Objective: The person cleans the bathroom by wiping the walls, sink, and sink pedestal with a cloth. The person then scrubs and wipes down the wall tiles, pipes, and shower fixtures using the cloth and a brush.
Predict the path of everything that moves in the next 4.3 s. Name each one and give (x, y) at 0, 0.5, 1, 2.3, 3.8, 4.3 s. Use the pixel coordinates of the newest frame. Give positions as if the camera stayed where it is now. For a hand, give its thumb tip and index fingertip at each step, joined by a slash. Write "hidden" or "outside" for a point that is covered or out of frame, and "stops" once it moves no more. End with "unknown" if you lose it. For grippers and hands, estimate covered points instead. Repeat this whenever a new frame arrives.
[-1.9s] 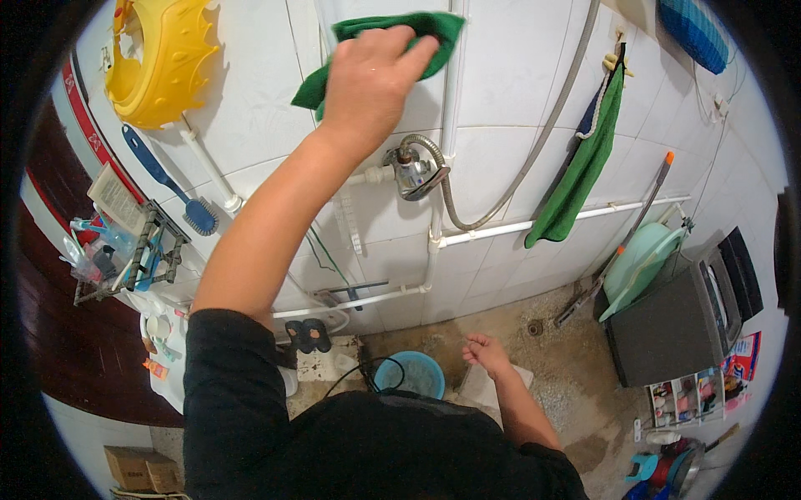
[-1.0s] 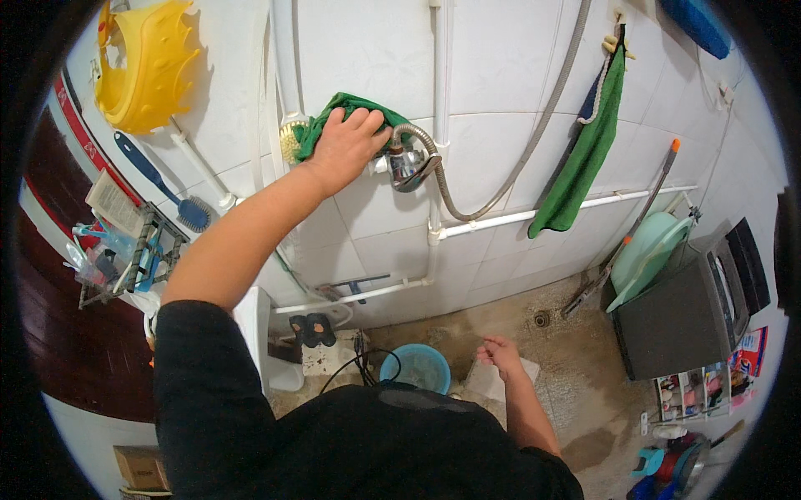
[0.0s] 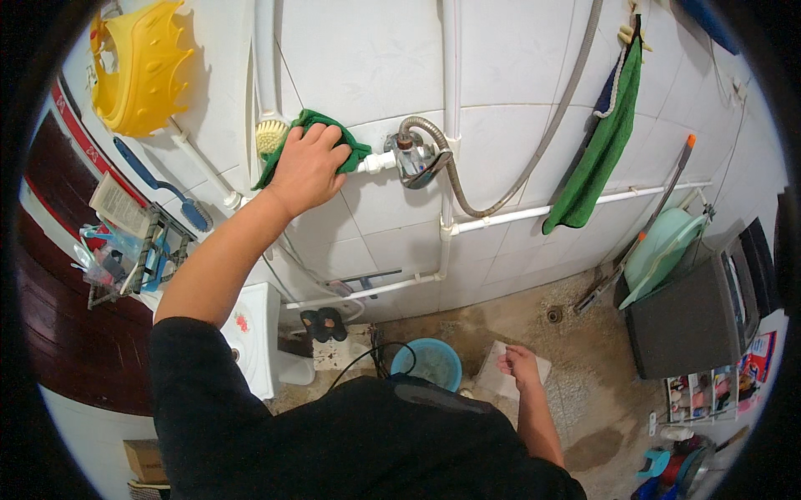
green cleaning cloth: (315, 142) (323, 134) (330, 135) (337, 144) (321, 154) (336, 180)
left hand: (339, 169)/(342, 157) (357, 153)/(374, 141) (361, 149)/(368, 140) (367, 148)/(370, 134) (382, 138)/(373, 133) (346, 143)/(343, 135)
right hand: (509, 352)/(506, 347) (502, 349)/(499, 344) (498, 348)/(495, 344) (507, 357)/(506, 352) (502, 349)/(504, 348) (520, 372)/(521, 372)

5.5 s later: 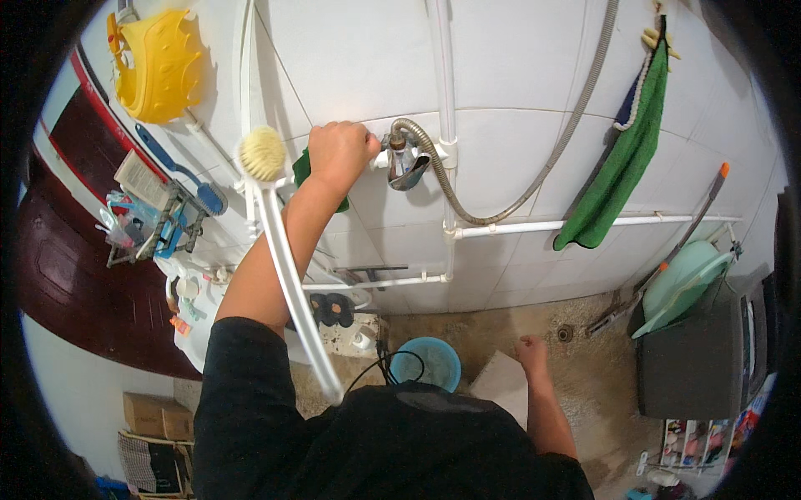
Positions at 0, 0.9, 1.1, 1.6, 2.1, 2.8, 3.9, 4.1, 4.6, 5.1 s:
green cleaning cloth: (313, 172) (323, 167) (342, 192) (286, 388) (311, 496) outside hidden hidden hidden outside
white long-handled brush with yellow bristles: (285, 265) (285, 265) (285, 265) (285, 265) (285, 265) (285, 265) outside outside outside outside
left hand: (367, 137)/(358, 141) (384, 134)/(373, 140) (355, 150)/(346, 157) (239, 372)/(260, 370) (278, 487)/(290, 489) outside outside outside outside outside
right hand: (518, 342)/(520, 342) (306, 319)/(299, 317) (376, 320)/(374, 316) (461, 364)/(459, 363) (386, 411)/(387, 410) (266, 474)/(271, 472) (313, 499)/(306, 494) (317, 496)/(307, 493) (316, 498)/(314, 495) outside

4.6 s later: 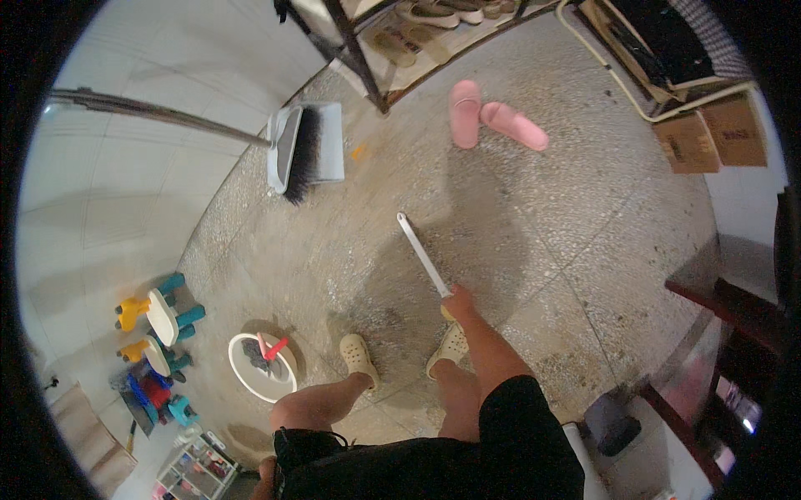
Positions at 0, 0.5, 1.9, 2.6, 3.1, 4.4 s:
green cleaning cloth: hidden (233, 400) outside outside outside outside
white long-handled brush with yellow bristles: (428, 264) (544, 296) hidden outside hidden hidden
left hand: (279, 462)/(275, 466) (223, 377)/(218, 378) unknown
right hand: (444, 301)/(451, 292) (525, 375)/(513, 365) outside outside outside outside

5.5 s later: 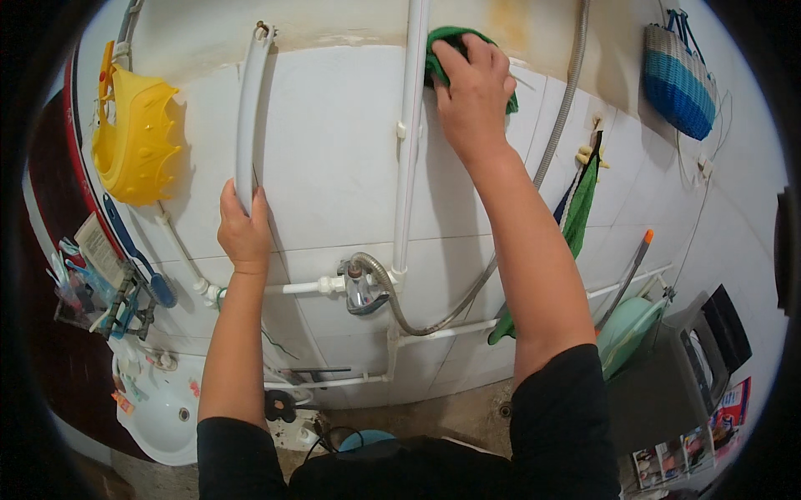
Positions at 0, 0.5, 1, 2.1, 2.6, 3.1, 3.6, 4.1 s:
green cleaning cloth: (466, 60) (465, 98) (475, 100) (440, 233) (439, 272) (397, 168) (332, 213) (350, 193)
white long-handled brush with yellow bristles: (247, 156) (245, 157) (246, 156) (244, 156) (248, 160) (254, 163) (257, 172) (256, 178)
right hand: (444, 90)/(435, 60) (447, 133)/(446, 102) (451, 126)/(468, 99) (418, 258)/(419, 237) (431, 288)/(425, 275) (379, 206)/(373, 179) (341, 238)/(328, 234) (367, 213)/(352, 202)

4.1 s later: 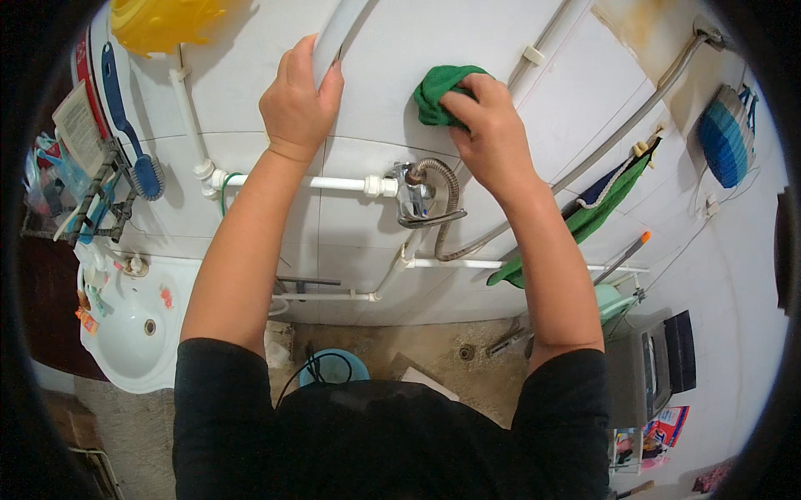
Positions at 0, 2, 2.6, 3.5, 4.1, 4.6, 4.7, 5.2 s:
green cleaning cloth: (451, 94) (429, 203) (445, 238) (431, 192) (424, 225) (466, 252) (418, 254) (431, 258)
white long-handled brush with yellow bristles: (330, 44) (315, 47) (310, 47) (330, 47) (330, 42) (315, 50) (335, 47) (319, 50)
left hand: (335, 67)/(316, 38) (326, 74)/(303, 46) (320, 72)/(298, 46) (338, 72)/(319, 40) (338, 73)/(316, 41) (332, 72)/(308, 40) (341, 73)/(318, 39) (335, 69)/(307, 40)
right hand: (461, 121)/(451, 104) (439, 212)/(442, 181) (477, 229)/(454, 215) (423, 189)/(449, 176) (392, 227)/(436, 221) (449, 240)/(489, 231) (403, 252)/(445, 243) (414, 250)/(442, 244)

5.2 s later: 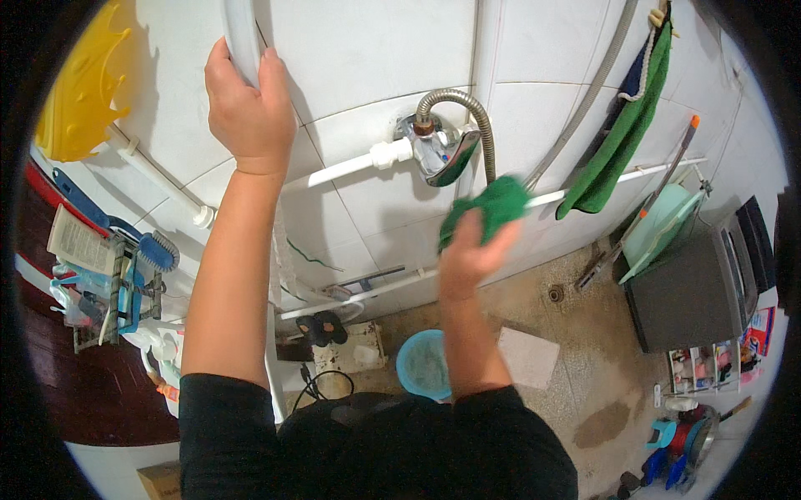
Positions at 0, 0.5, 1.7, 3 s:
green cleaning cloth: (486, 212) (407, 202) (423, 232) (414, 252)
white long-handled brush with yellow bristles: (244, 44) (243, 57) (241, 53) (293, 120)
left hand: (272, 51)/(228, 42) (275, 51)/(233, 38) (276, 46)/(236, 38) (278, 46)/(258, 40)
right hand: (461, 209)/(493, 192) (384, 211)/(403, 194) (403, 230)/(434, 224) (423, 237)/(419, 239)

